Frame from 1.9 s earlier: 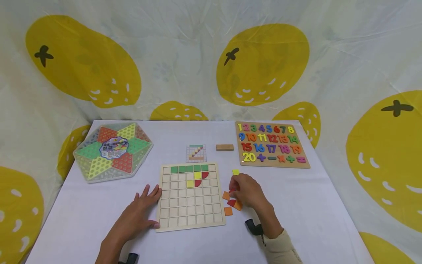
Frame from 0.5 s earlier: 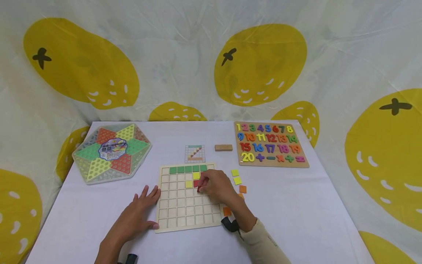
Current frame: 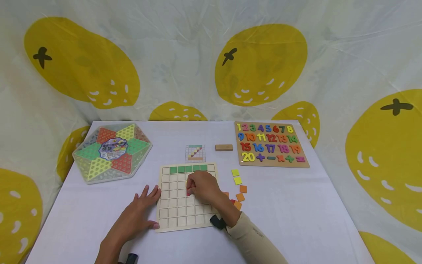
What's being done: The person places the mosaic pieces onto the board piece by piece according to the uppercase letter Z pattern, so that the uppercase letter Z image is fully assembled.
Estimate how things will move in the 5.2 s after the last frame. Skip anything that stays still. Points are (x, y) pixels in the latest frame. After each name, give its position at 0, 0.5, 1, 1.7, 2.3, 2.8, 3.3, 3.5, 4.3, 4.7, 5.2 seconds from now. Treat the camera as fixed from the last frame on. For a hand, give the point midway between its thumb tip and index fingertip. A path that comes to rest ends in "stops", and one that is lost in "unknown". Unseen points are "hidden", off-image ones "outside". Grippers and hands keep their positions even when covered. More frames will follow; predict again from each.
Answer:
yellow square tile: (235, 173) (235, 173) (235, 173) (235, 172) (219, 175) (191, 187) (181, 191) stops
right hand: (192, 192) (195, 191) (221, 176) (238, 173) (222, 176) (198, 187) (186, 191) (185, 193) (198, 187) (222, 188) (235, 206)

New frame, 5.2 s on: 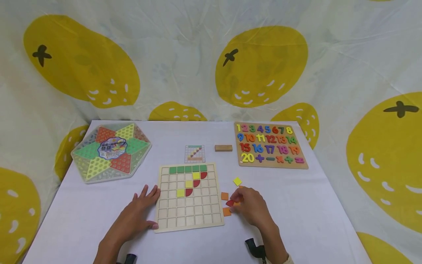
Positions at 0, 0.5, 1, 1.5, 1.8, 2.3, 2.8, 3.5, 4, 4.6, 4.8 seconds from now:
red quarter-circle tile: (230, 203) (230, 203) (223, 200) (200, 201) (188, 203) (181, 202) stops
yellow square tile: (237, 181) (237, 181) (237, 181) (237, 181) (237, 181) (237, 181) (237, 181) (238, 181) (238, 181) (235, 183) (228, 183)
right hand: (235, 206) (235, 207) (226, 202) (202, 202) (192, 204) (185, 202) (183, 202) (220, 181) (240, 180) (237, 184) (230, 185)

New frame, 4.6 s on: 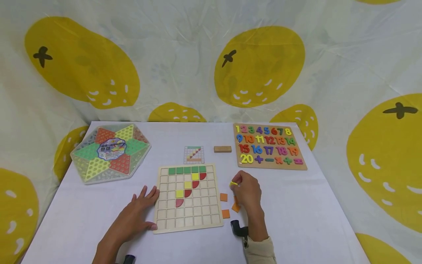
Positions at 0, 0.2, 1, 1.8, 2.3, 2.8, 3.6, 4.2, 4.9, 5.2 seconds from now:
yellow square tile: (234, 183) (227, 184) (188, 200) (171, 204) stops
orange square tile: (224, 197) (224, 197) (224, 197) (224, 197) (224, 197) (224, 197) (224, 197) (210, 197) (175, 212) (171, 212)
right hand: (236, 185) (229, 186) (191, 197) (175, 202) (180, 202) (206, 192) (229, 198) (213, 196) (179, 212) (175, 213)

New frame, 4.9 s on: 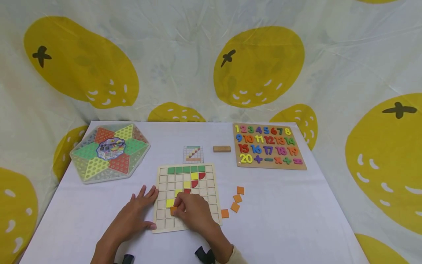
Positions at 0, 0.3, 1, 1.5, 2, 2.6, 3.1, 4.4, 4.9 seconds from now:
orange square tile: (225, 213) (225, 213) (225, 213) (225, 213) (224, 213) (225, 209) (205, 209) (178, 212) (178, 212)
right hand: (178, 212) (173, 212) (179, 211) (209, 206) (228, 214) (228, 211) (209, 208) (187, 209) (219, 200)

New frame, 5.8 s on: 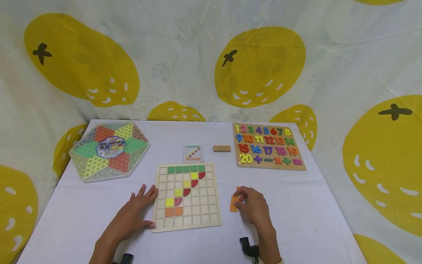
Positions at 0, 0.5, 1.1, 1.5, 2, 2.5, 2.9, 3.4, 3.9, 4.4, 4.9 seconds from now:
orange square tile: (235, 199) (229, 198) (200, 206) (189, 208) stops
orange square tile: (233, 208) (233, 208) (233, 208) (233, 208) (233, 208) (232, 209) (230, 209) (228, 210) (212, 209) (198, 208) (195, 210)
right hand: (240, 201) (233, 198) (205, 206) (193, 209) (191, 212) (211, 207) (233, 209) (231, 211) (215, 208) (202, 208) (199, 210)

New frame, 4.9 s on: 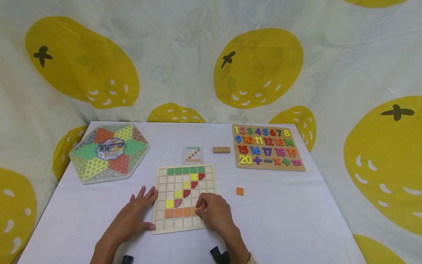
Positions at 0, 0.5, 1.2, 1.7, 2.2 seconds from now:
orange square tile: (240, 191) (239, 192) (238, 194) (233, 196) (206, 211)
right hand: (199, 211) (221, 197) (241, 195) (232, 200) (211, 211)

